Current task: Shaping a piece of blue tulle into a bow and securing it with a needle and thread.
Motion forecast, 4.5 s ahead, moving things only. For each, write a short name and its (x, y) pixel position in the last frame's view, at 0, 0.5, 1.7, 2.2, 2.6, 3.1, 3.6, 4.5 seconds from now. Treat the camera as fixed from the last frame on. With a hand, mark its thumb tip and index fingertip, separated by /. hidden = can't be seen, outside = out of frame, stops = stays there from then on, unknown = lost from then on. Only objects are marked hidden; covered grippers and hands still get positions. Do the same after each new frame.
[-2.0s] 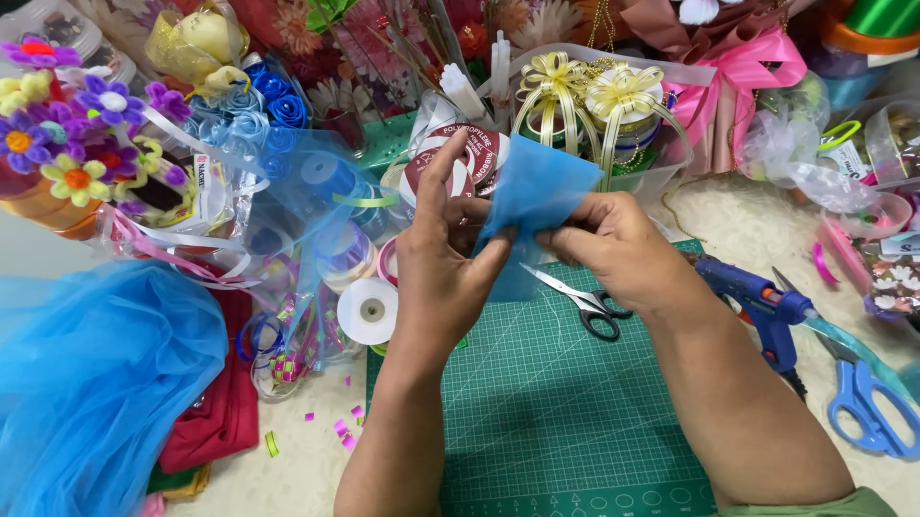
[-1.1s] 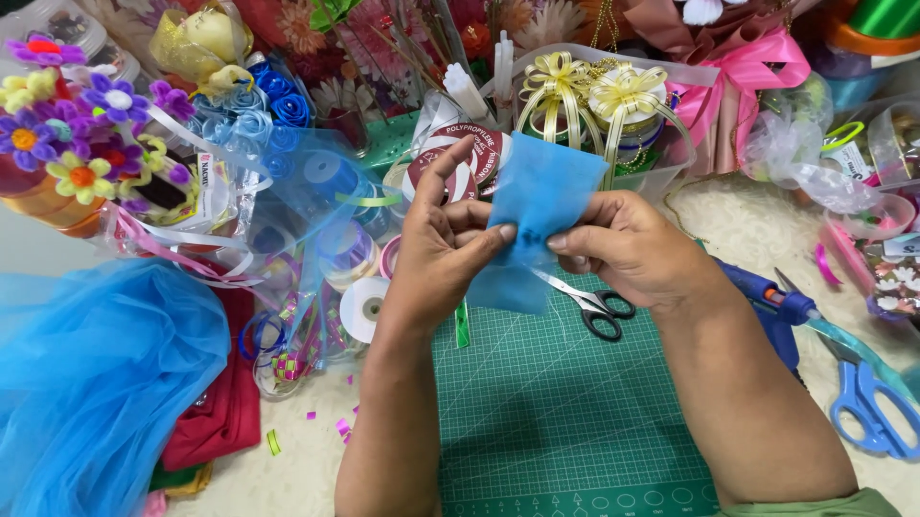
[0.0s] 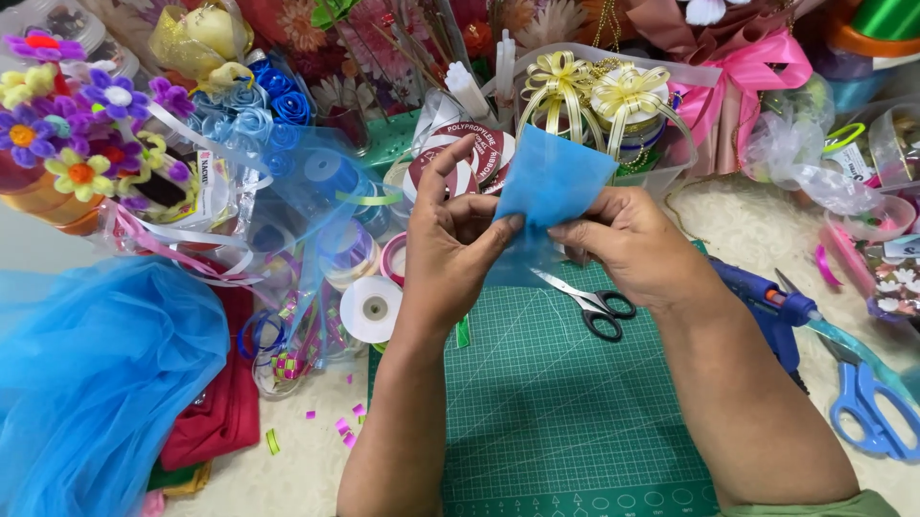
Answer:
left hand: (521, 217)/(473, 140) (518, 230)/(472, 143) (521, 225)/(476, 139) (513, 236)/(469, 141) (515, 233)/(467, 141) (512, 232)/(473, 141) (517, 232)/(470, 141) (515, 221)/(464, 134)
right hand: (551, 231)/(549, 230) (549, 236)/(545, 234) (551, 232)/(551, 233) (551, 239)/(544, 235) (550, 242)/(541, 233) (553, 241)/(546, 229) (553, 237)/(548, 225) (546, 236)/(539, 212)

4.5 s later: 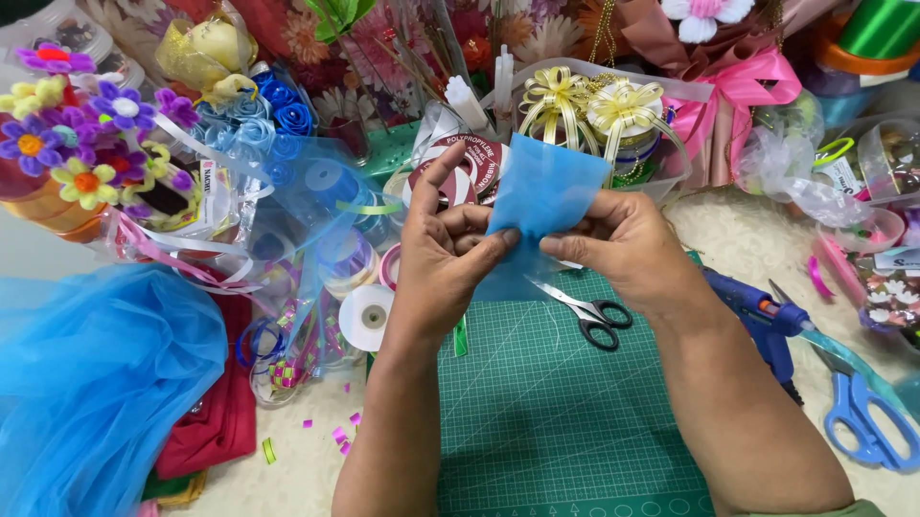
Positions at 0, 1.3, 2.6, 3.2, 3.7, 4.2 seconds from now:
right hand: (542, 246)/(536, 222) (539, 230)/(527, 203) (546, 238)/(534, 224) (550, 247)/(539, 234) (548, 252)/(551, 241) (547, 240)/(555, 238)

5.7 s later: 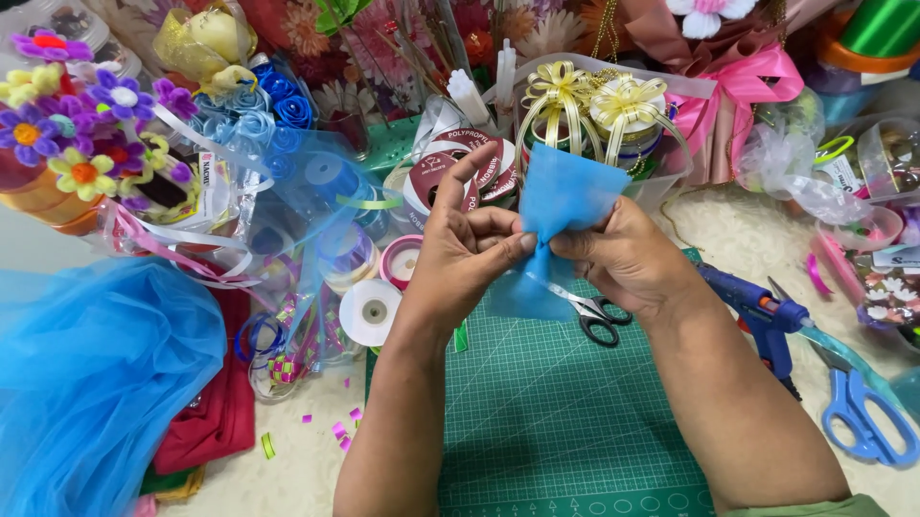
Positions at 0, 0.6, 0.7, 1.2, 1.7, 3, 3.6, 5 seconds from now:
small folded piece of blue tulle: (546, 233) (542, 222) (544, 222) (539, 213) (534, 226) (532, 206) (544, 213) (536, 200)
left hand: (534, 238)/(494, 147) (523, 225)/(480, 147) (525, 227)/(480, 144) (513, 217)/(455, 144) (530, 223)/(478, 144) (506, 205)/(434, 145) (528, 219)/(463, 149) (537, 218)/(520, 172)
right hand: (555, 244)/(541, 215) (558, 227)/(548, 196) (558, 225)/(550, 193) (568, 226)/(596, 145) (544, 225)/(546, 218) (572, 191)/(577, 158) (553, 207)/(548, 216) (555, 209)/(552, 211)

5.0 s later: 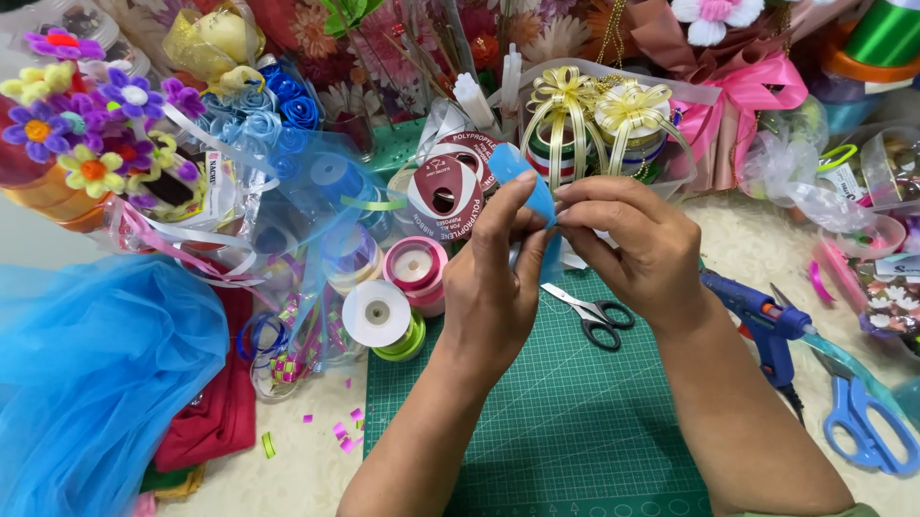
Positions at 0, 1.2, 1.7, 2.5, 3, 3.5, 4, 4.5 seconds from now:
small folded piece of blue tulle: (539, 204) (549, 208) (563, 214) (468, 177) (420, 170) (425, 165) (484, 188) (478, 194)
needle with white thread: hidden hidden (623, 239) (663, 287) (651, 287) (648, 294) (596, 253) (544, 212)
left hand: (540, 222)/(524, 176) (537, 227)/(496, 165) (537, 219)/(499, 159) (436, 183)/(375, 135) (389, 177)/(316, 136) (396, 177)/(320, 135) (455, 202)/(392, 146) (444, 197)/(400, 146)
right hand: (558, 213)/(555, 215) (554, 221)/(550, 221) (674, 216)/(674, 221) (864, 415)/(855, 415) (867, 436)/(866, 429) (890, 386)/(880, 337) (542, 240)/(541, 166) (578, 217)/(577, 229)

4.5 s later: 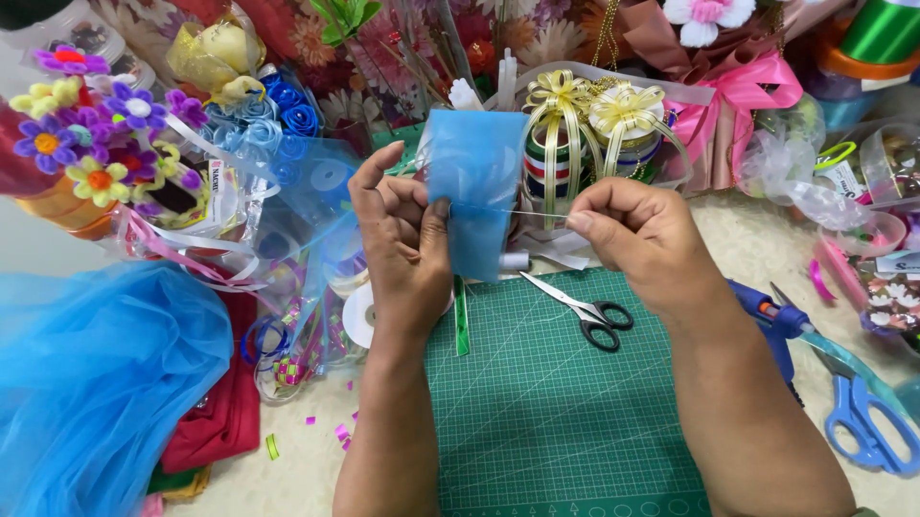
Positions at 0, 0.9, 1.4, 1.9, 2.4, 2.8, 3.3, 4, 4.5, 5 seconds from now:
small folded piece of blue tulle: (474, 197) (425, 186) (366, 182) (354, 179) (372, 174) (373, 210) (357, 176) (503, 204) (527, 222) (527, 226)
needle with white thread: (539, 214) (593, 196) (594, 213) (594, 181) (621, 170) (620, 204) (603, 213) (537, 254) (531, 235) (533, 237)
left hand: (441, 201)/(396, 151) (389, 195)/(344, 151) (331, 192)/(273, 156) (324, 193)/(260, 157) (341, 207)/(383, 172) (337, 231)/(366, 221) (328, 186)/(288, 148) (472, 207)/(415, 156) (516, 232)/(472, 168) (516, 235)/(477, 168)
right hand: (572, 219)/(572, 230) (695, 187)/(693, 197) (714, 216)/(713, 229) (761, 168)/(749, 175) (809, 148)/(806, 152) (857, 189)/(850, 211) (816, 146)/(820, 141) (583, 273)/(574, 240) (549, 239)/(539, 220) (549, 241)/(538, 222)

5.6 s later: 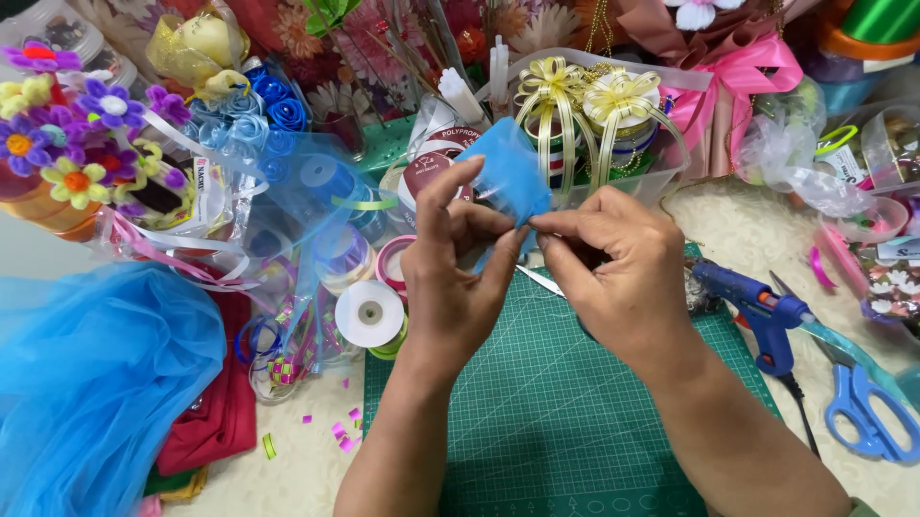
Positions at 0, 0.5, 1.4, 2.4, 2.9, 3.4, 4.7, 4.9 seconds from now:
small folded piece of blue tulle: (515, 205) (524, 211) (524, 240) (528, 253) (527, 253) (527, 254) (524, 246) (522, 246)
needle with white thread: (529, 227) (532, 231) (533, 247) (542, 254) (543, 254) (543, 254) (535, 251) (534, 252)
left hand: (519, 229)/(477, 168) (522, 227)/(472, 154) (512, 238)/(461, 142) (515, 242)/(477, 149) (515, 243)/(467, 147) (511, 244)/(458, 150) (528, 253)/(444, 146) (525, 252)/(438, 144)
right hand: (542, 229)/(533, 216) (539, 229)/(537, 219) (542, 245)/(538, 237) (546, 249)/(537, 243) (549, 245)/(542, 238) (551, 245)/(540, 239) (542, 242)/(537, 242) (540, 245)/(535, 243)

